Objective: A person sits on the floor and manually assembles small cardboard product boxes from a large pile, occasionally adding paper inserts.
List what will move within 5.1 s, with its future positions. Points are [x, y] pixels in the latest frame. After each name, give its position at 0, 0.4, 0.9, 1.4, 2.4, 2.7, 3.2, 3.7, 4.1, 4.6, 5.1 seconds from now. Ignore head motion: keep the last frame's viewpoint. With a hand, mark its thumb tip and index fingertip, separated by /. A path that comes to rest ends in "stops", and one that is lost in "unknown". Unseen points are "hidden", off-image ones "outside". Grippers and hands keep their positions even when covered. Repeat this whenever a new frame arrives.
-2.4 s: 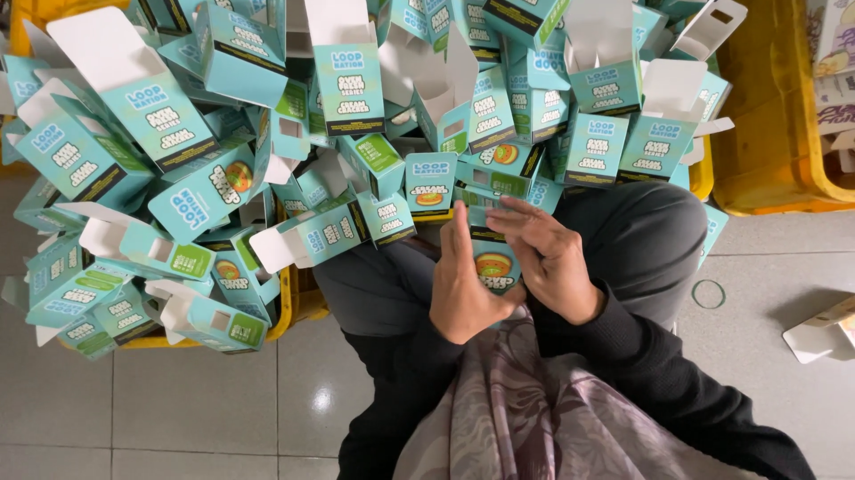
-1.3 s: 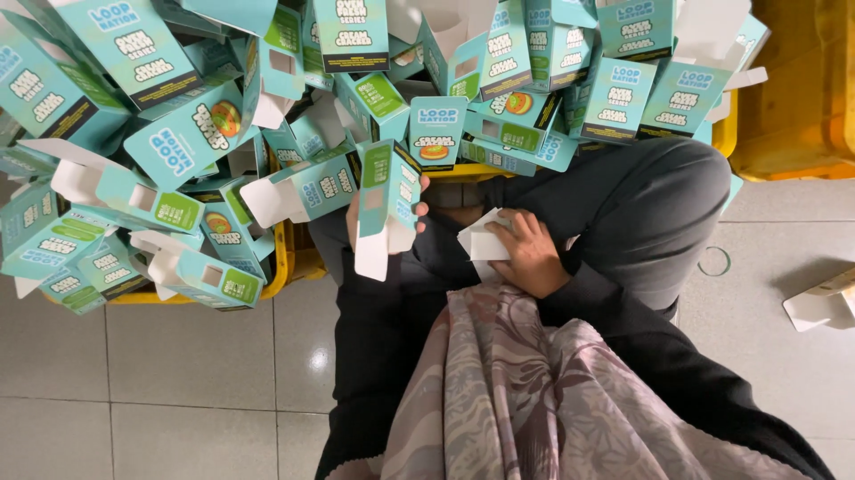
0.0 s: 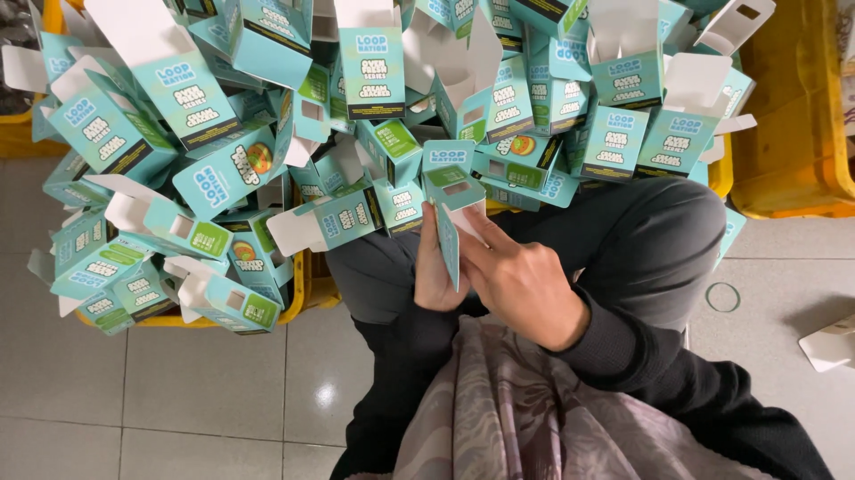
teal cracker box: [454, 200] [458, 205] [459, 209] [499, 192] [485, 214] [523, 234] [713, 90] outside [777, 77] [751, 95] outside
white paper insert: [469, 224] hidden hidden hidden [485, 221] [524, 238] hidden hidden hidden hidden hidden
left hand: [421, 197]/[455, 198] [428, 196]/[464, 203] [419, 196]/[452, 203] [451, 209]/[465, 202] [519, 253]/[489, 211] [544, 256]/[519, 211] [449, 259]/[411, 219] [405, 267]/[393, 256] [401, 262]/[393, 255] [398, 262]/[395, 256] [402, 267]/[399, 261]
right hand: [471, 255]/[453, 237] [471, 245]/[457, 241] [462, 279]/[455, 245] [483, 232]/[505, 224] [535, 260]/[558, 210] [540, 248]/[539, 191] [696, 169]/[725, 120] outside [766, 121]/[802, 104] [736, 121]/[761, 115] outside

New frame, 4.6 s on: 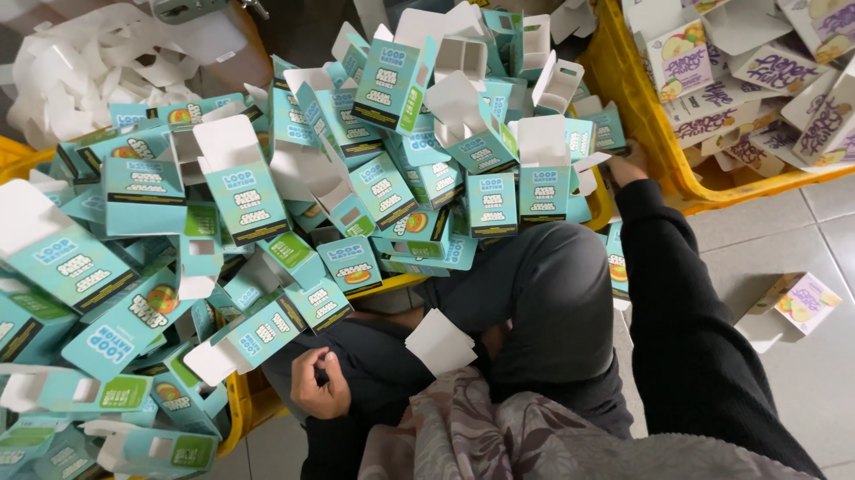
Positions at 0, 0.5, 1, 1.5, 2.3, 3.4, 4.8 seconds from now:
teal cracker box: [604, 129] [642, 70] [274, 97] [304, 126] [279, 118] stops
teal cracker box: [256, 336] [256, 336] [256, 336] [256, 336] [229, 326] outside hidden
teal cracker box: [617, 261] [617, 261] hidden hidden hidden hidden [618, 240]
left hand: [330, 354]/[325, 349] [333, 359]/[328, 354] [332, 362]/[328, 359] [333, 361]/[329, 358] [274, 320]/[203, 363] outside [351, 311]/[352, 309]
right hand: [601, 151]/[618, 142] [647, 112]/[690, 75] [291, 104]/[310, 70] [299, 121]/[342, 87] [408, 304]/[398, 278] [439, 317]/[428, 288] [603, 264]/[633, 265]

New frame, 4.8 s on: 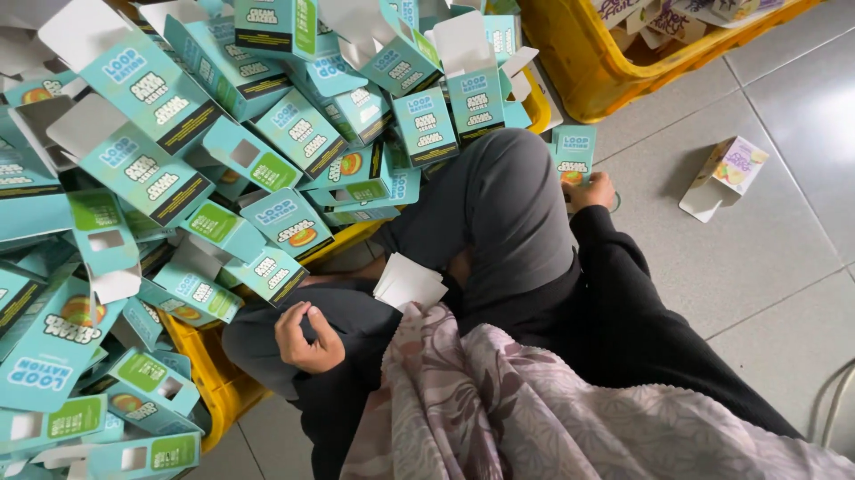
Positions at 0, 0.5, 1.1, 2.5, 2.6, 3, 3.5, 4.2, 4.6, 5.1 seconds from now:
teal cracker box: [572, 157] [588, 86] [321, 268] [291, 286] [285, 290] [320, 258] [334, 307] [340, 323] [327, 299] [338, 294]
left hand: [309, 304]/[309, 302] [356, 292]/[335, 271] [378, 303]/[326, 242] [279, 300]/[207, 256] [264, 289]/[215, 248] [317, 322]/[252, 258] [348, 313]/[301, 280] [342, 322]/[301, 296] [376, 310]/[244, 272] [383, 313]/[255, 277]
right hand: [562, 185]/[591, 180] [631, 121]/[641, 100] [352, 265]/[334, 256] [331, 259]/[287, 193] [365, 263]/[287, 243] [346, 283]/[322, 218] [343, 290]/[338, 266] [345, 295]/[339, 196] [330, 297]/[332, 252] [330, 257]/[312, 251]

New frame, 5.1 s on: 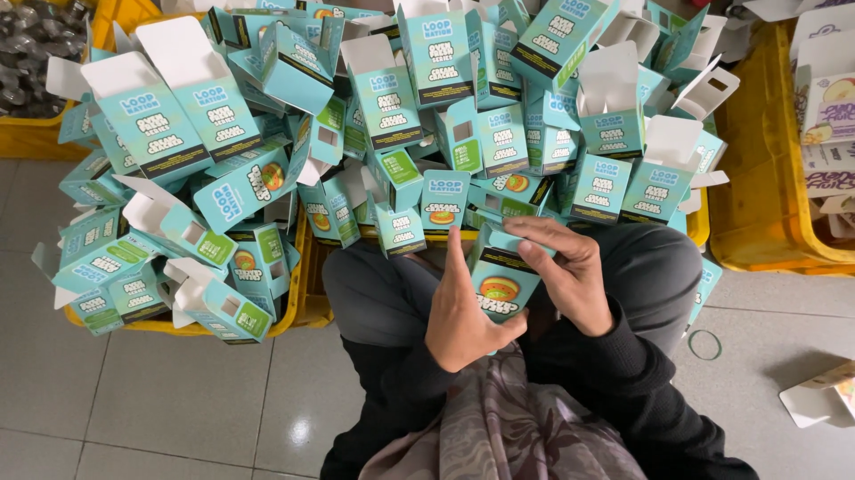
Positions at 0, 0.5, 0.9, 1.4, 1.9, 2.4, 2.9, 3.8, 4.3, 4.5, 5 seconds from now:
teal cracker box: [504, 277] [495, 276] [497, 280] [433, 248] [371, 254] [374, 254] [372, 263] [380, 259] stops
stack of white paper inserts: [492, 314] [492, 314] [492, 314] [492, 314] [475, 309] [477, 313] [782, 272] [699, 304] stops
white paper insert: hidden hidden hidden hidden hidden hidden hidden hidden [719, 278] [737, 260] [655, 265]
left hand: [524, 315]/[450, 227] [525, 315]/[436, 224] [522, 316]/[445, 222] [448, 257]/[398, 206] [337, 249]/[385, 228] [341, 252]/[389, 231] [347, 262]/[386, 234] [351, 257]/[396, 232] [353, 255]/[399, 232] [360, 258]/[399, 228] [354, 257]/[406, 238]
right hand: [518, 245]/[508, 233] [498, 276]/[491, 233] [488, 277]/[482, 234] [515, 249]/[516, 231] [493, 327]/[478, 289] [491, 317]/[483, 291] [777, 285]/[796, 285] [681, 311]/[702, 293] [751, 285]/[757, 275] [776, 265]/[776, 247] [678, 270]/[664, 248]

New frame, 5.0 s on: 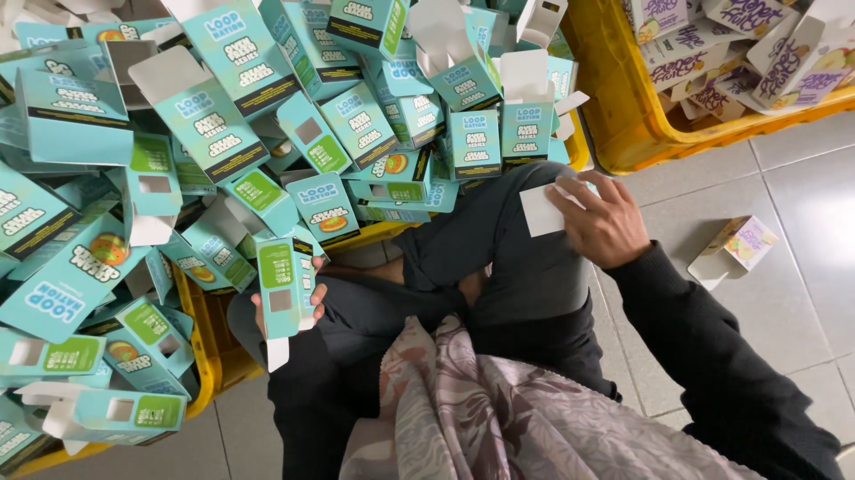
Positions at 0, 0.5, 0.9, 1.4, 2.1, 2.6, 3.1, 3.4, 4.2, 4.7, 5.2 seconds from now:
teal cracker box: [286, 288] [373, 266] [397, 233] [399, 242] [382, 241] [395, 268] [428, 289] [162, 266] [23, 204] [99, 212] [99, 212]
white paper insert: [545, 209] [546, 201] [524, 218] [382, 275] [362, 276] [295, 276] [216, 277] [162, 277] hidden hidden hidden
left hand: [247, 298]/[300, 257] [339, 255]/[377, 251] [360, 231]/[394, 217] [362, 234]/[391, 242] [344, 234]/[371, 249] [363, 260]/[384, 259] [433, 321]/[405, 286] [214, 299]/[107, 299] [46, 214]/outside [225, 287]/[172, 282] [329, 287]/[296, 280]
right hand: [565, 207]/[548, 190] [550, 210]/[551, 189] [534, 237]/[526, 205] [378, 299]/[376, 275] [360, 267]/[356, 270] [387, 310]/[396, 288] [430, 322]/[427, 300] [446, 290]/[437, 261] [434, 270]/[423, 255] [639, 192]/[646, 190] [600, 227]/[619, 219]

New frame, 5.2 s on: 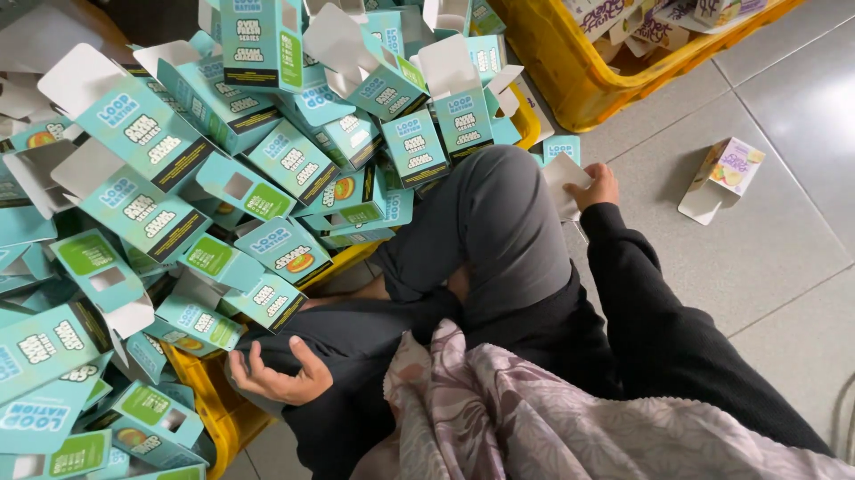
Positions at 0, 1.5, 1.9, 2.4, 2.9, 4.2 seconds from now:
teal cracker box: [33, 349] [47, 331] [42, 333] [48, 335] [46, 332] [15, 344]
teal cracker box: [561, 151] [561, 151] [558, 167] [568, 174] [570, 176] [358, 302]
stack of white paper inserts: [565, 184] [617, 220] stops
left hand: [291, 340]/[257, 343] [105, 346]/[28, 381] [95, 359]/[20, 396] [96, 375]/[20, 413] [118, 379]/[34, 410] [395, 301]/[389, 298]
right hand: [569, 188]/[586, 174] [543, 200]/[585, 178] [539, 195]/[584, 180] [567, 203]/[582, 195] [578, 206]/[586, 194] [452, 262]/[458, 260]

